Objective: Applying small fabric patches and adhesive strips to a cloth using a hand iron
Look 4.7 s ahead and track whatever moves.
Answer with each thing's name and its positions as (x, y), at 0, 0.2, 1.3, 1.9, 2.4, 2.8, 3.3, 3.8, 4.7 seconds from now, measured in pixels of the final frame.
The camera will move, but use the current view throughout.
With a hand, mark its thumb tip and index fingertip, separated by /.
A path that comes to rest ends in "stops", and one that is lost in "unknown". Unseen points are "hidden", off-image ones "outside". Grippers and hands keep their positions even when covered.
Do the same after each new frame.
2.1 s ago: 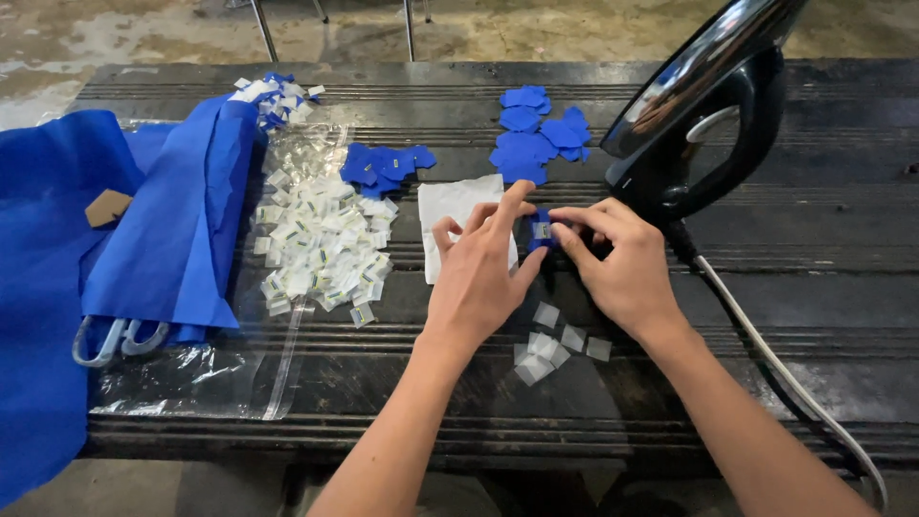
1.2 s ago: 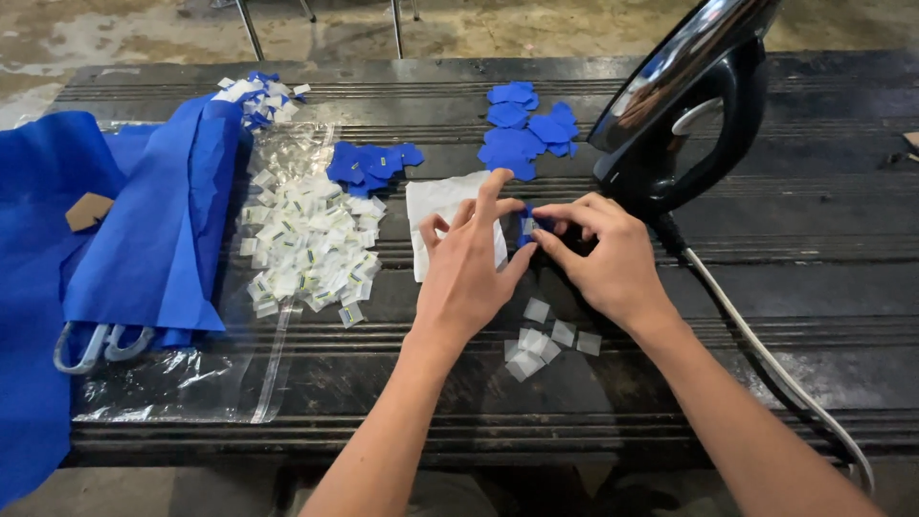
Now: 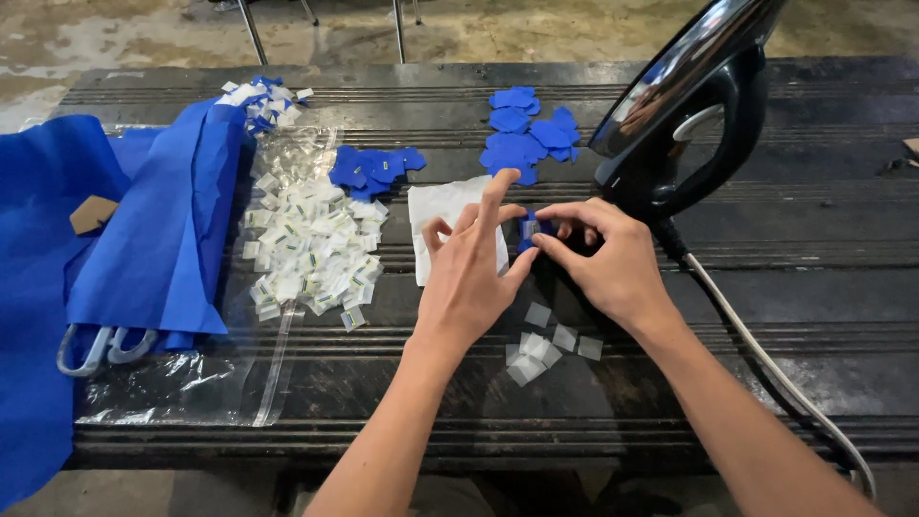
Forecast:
translucent backing square: (530, 228) (529, 230) (531, 229) (531, 230) (533, 229) (535, 229) (565, 233) (548, 307) (547, 319)
left hand: (531, 253)/(513, 172) (529, 253)/(513, 172) (530, 252)/(514, 174) (531, 253)/(514, 175) (529, 254)/(514, 176) (527, 255)/(515, 175) (528, 254)/(519, 183) (527, 248)/(525, 207) (531, 247)/(536, 190)
right hand: (538, 242)/(538, 216) (540, 240)/(539, 215) (545, 231)/(538, 217) (545, 228)/(538, 216) (546, 229)/(540, 216) (544, 230)/(544, 217) (576, 223)/(570, 221) (551, 307)/(548, 303) (545, 240)/(549, 206)

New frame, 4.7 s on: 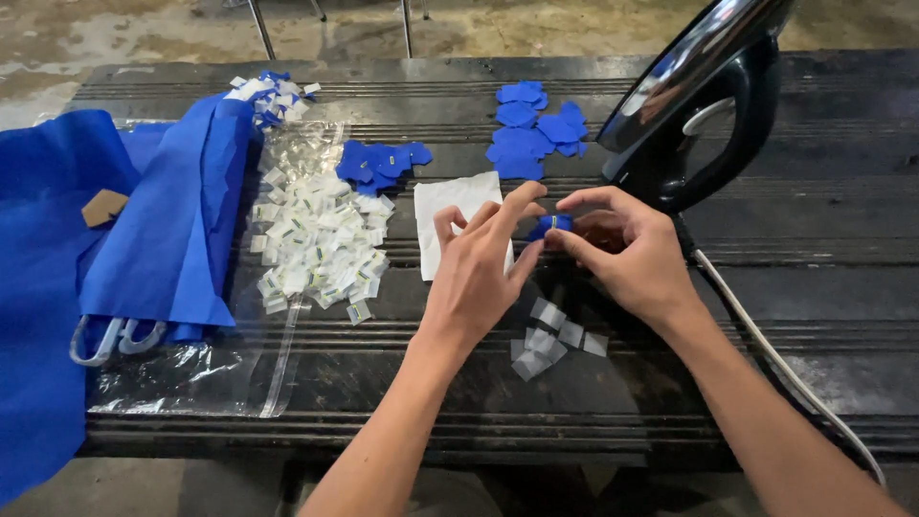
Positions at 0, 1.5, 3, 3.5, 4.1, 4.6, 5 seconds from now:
blue fabric patch: (551, 225) (554, 213) (535, 210) (557, 218) (559, 218) (536, 195) (423, 150)
left hand: (537, 244)/(543, 186) (541, 238)/(536, 186) (531, 231)/(525, 177) (535, 237)/(533, 177) (535, 240)/(527, 172) (523, 223)/(524, 191) (430, 174)/(435, 161)
right hand: (552, 236)/(555, 203) (552, 242)/(569, 201) (564, 221)/(574, 175) (558, 234)/(581, 177) (566, 221)/(588, 177) (567, 215)/(573, 188) (575, 218)/(566, 200)

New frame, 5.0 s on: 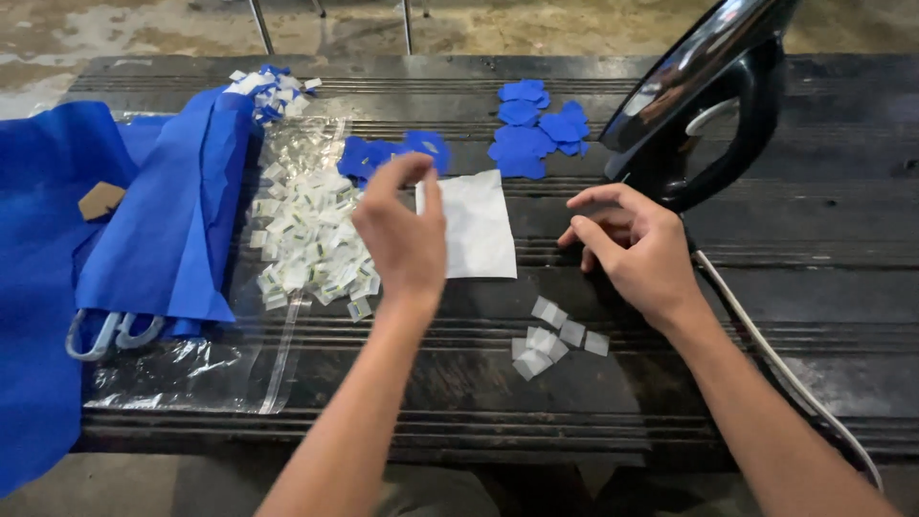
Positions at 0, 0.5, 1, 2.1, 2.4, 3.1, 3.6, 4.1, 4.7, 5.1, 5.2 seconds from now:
blue fabric patch: (427, 151) (385, 160) stops
blue fabric patch: (521, 167) (521, 167) (519, 169) (538, 225) stops
left hand: (432, 175)/(437, 162) (388, 159)/(393, 161) (539, 200)/(535, 179) (498, 226)/(494, 233) (491, 225)/(485, 219) (491, 234)/(489, 224) (475, 227)/(478, 218) (380, 225)/(369, 227) (387, 228)/(358, 206) (368, 230)/(351, 209) (370, 229)/(352, 208)
right hand: (576, 221)/(567, 202) (575, 229)/(561, 212) (575, 229)/(560, 217) (579, 223)/(568, 207) (549, 238)/(550, 219) (550, 223)/(545, 214) (546, 227)/(539, 218) (558, 221)/(550, 209) stops

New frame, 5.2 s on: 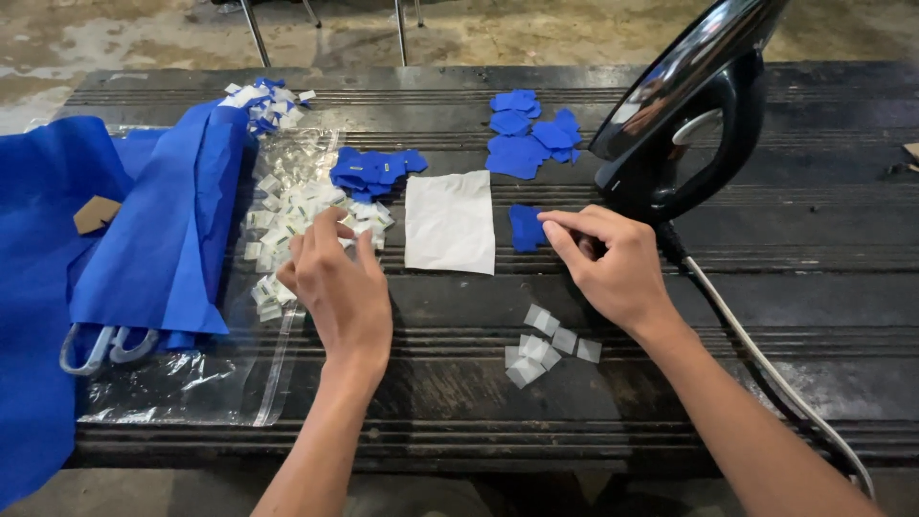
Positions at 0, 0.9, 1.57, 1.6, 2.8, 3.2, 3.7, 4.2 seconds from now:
small translucent printed label: (347, 241) (524, 202) (535, 218) (536, 218) (538, 216) (522, 226) stops
left hand: (365, 236)/(347, 214) (516, 206)/(519, 192) (526, 227)/(533, 209) (525, 227)/(531, 211) (509, 235)/(509, 214) (509, 240)/(509, 218) stops
right hand: (551, 226)/(544, 218) (554, 214)/(547, 204) (548, 225)/(549, 206) (547, 227)/(549, 206) (544, 228)/(541, 213) (528, 229)/(523, 216) (529, 231)/(523, 196) (527, 231)/(521, 204)

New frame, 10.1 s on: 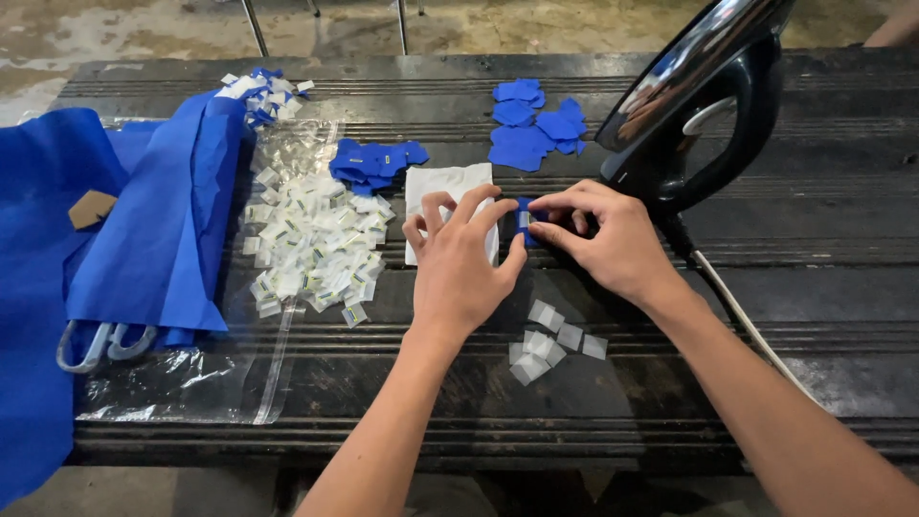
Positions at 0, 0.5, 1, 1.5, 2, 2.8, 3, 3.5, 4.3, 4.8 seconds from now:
white tissue sheet: (451, 214) (451, 214) (451, 214) (451, 214) (451, 214) (442, 207) (469, 200) (501, 199) (533, 226) (531, 232)
left hand: (517, 241)/(516, 209) (516, 239)/(513, 210) (517, 242)/(515, 209) (517, 243)/(514, 211) (514, 242)/(512, 214) (477, 221)/(468, 213) (489, 209)/(487, 209) (539, 229)/(526, 212) (495, 211)/(483, 197) (492, 213)/(482, 196)
right hand: (534, 228)/(534, 204) (540, 228)/(542, 203) (534, 228)/(533, 205) (530, 230)/(532, 206) (542, 227)/(543, 207) (556, 203)/(549, 200) (554, 195)/(545, 205) (539, 191)/(532, 204) (575, 210)/(579, 192) (570, 214)/(578, 191)

